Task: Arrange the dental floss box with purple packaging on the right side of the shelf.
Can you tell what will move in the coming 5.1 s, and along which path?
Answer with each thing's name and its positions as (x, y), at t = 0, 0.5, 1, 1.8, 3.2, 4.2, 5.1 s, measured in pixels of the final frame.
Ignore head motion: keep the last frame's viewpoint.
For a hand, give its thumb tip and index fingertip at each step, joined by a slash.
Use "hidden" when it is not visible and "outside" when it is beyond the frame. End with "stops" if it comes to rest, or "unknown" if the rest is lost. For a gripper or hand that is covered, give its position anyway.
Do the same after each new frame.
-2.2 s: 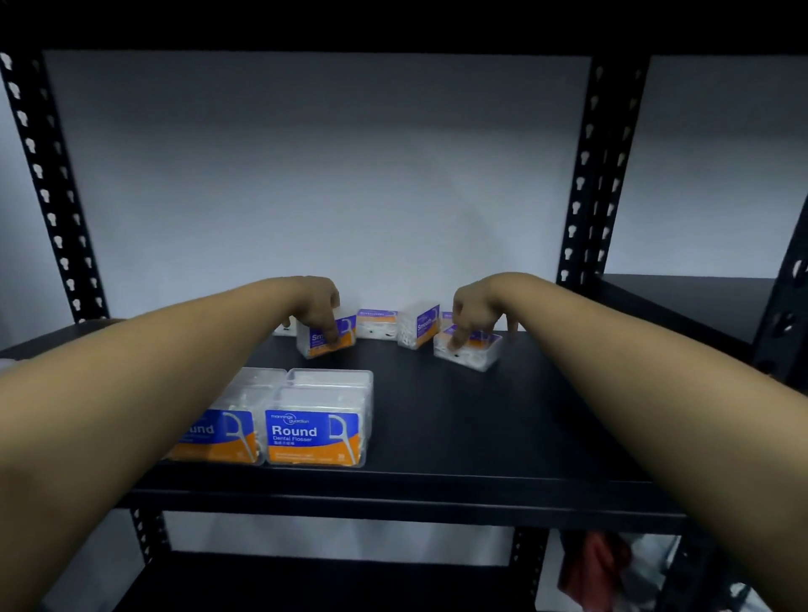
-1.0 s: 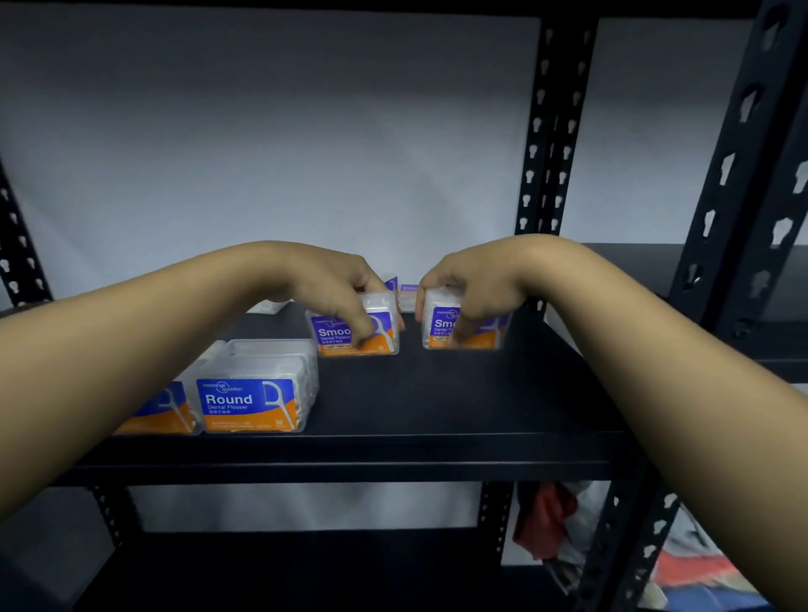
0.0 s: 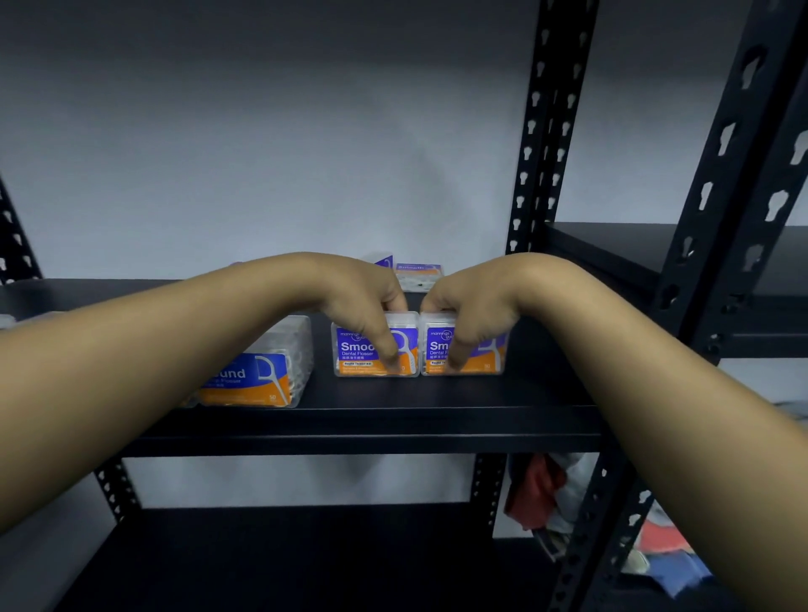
purple Smooth floss box: (384, 262) (384, 262) (384, 262) (365, 270) (365, 295) hidden hidden
purple Smooth floss box: (418, 276) (418, 276) (418, 276) (418, 276) (437, 254) (553, 301) (550, 346)
left hand: (400, 365)/(401, 351) (352, 294)/(376, 278) (360, 245)/(353, 233) (369, 275)/(364, 256) (374, 317)/(390, 299) (427, 339)/(427, 308) (429, 344)/(433, 324)
right hand: (445, 370)/(429, 344) (429, 307)/(422, 284) (412, 251)/(419, 240) (417, 263)/(427, 264) (420, 283)/(410, 240) (532, 327)/(503, 288) (533, 374)/(510, 340)

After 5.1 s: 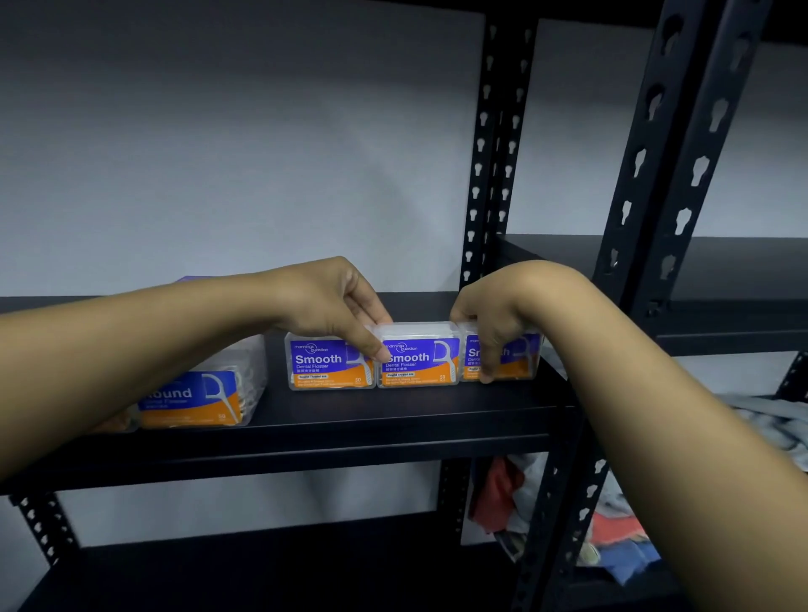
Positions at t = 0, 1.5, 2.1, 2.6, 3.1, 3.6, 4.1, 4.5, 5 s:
purple Smooth floss box: (274, 289) (274, 289) (274, 289) (274, 287) (271, 298) (267, 290) (268, 298) (267, 283) (320, 220)
purple Smooth floss box: hidden (199, 290) (199, 290) (197, 290) (197, 301) (189, 295) (188, 306) (184, 301) (221, 240)
left hand: (384, 356)/(389, 335) (313, 294)/(327, 275) (171, 276)/(180, 263) (151, 305)/(186, 285) (203, 295)/(208, 275) (192, 317)/(213, 281) (197, 324)/(203, 305) (193, 318)/(202, 301) (240, 256)/(253, 239)
right hand: (485, 380)/(463, 348) (341, 285)/(347, 277) (276, 265)/(281, 261) (275, 293)/(268, 283) (263, 292)/(262, 274) (258, 307)/(252, 277) (250, 315)/(246, 287) (254, 304)/(244, 282) (297, 241)/(287, 219)

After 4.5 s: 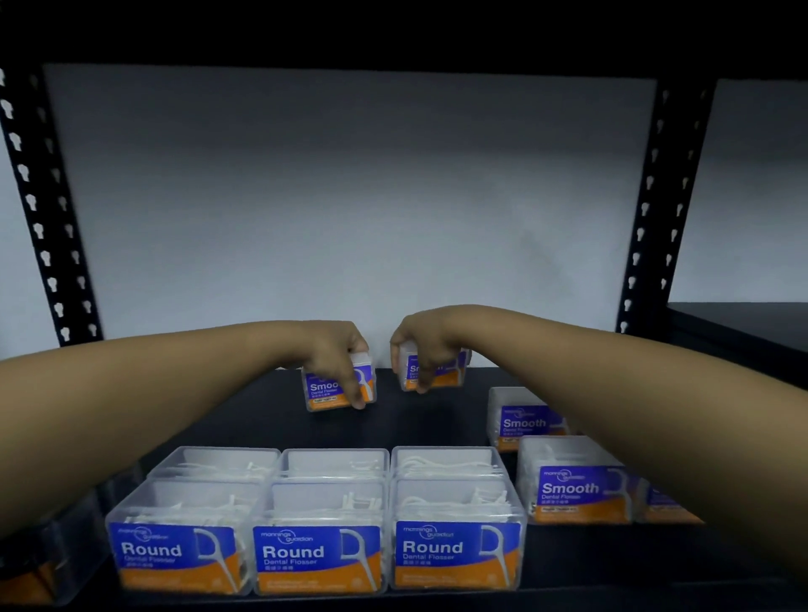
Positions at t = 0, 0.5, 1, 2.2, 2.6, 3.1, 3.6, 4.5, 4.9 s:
purple Smooth floss box: (578, 483) (578, 483) (578, 483) (578, 483) (578, 483) (578, 483) (587, 491) (619, 534) (641, 560)
purple Smooth floss box: (669, 501) (669, 501) (669, 501) (669, 501) (669, 501) (669, 501) (690, 481) (705, 504) (719, 522)
purple Smooth floss box: (528, 419) (528, 419) (528, 419) (528, 419) (532, 414) (550, 420) hidden hidden hidden
purple Smooth floss box: (774, 479) (774, 479) (774, 479) (774, 479) (774, 479) (774, 479) (790, 477) (793, 520) (807, 537)
purple Smooth floss box: (432, 366) (512, 302) (684, 290) (713, 412) (706, 412) (728, 415) hidden hidden hidden
purple Smooth floss box: (340, 382) (395, 322) (539, 305) (605, 410) (607, 409) (623, 410) (643, 416) (659, 435) (668, 447)
left hand: (360, 407)/(359, 384) (431, 344)/(431, 322) (581, 328)/(573, 311) (654, 381)/(601, 378) (579, 389)/(541, 402) (610, 400)/(587, 404) (655, 405)/(604, 410) (661, 414)/(611, 439) (674, 423)/(616, 446)
right hand: (419, 390)/(398, 361) (483, 324)/(462, 297) (666, 323)/(636, 291) (682, 415)/(635, 387) (624, 382)/(621, 389) (633, 401)/(633, 403) (672, 405)/(661, 420) (694, 415)/(698, 437) (705, 424)/(718, 454)

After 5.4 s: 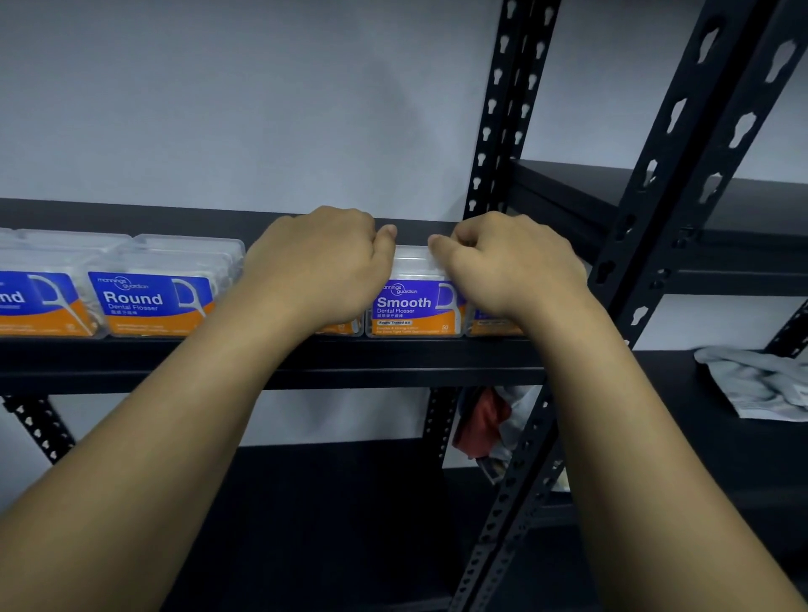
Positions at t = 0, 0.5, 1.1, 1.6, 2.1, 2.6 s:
purple Smooth floss box: (333, 324) (336, 325) (351, 331) stops

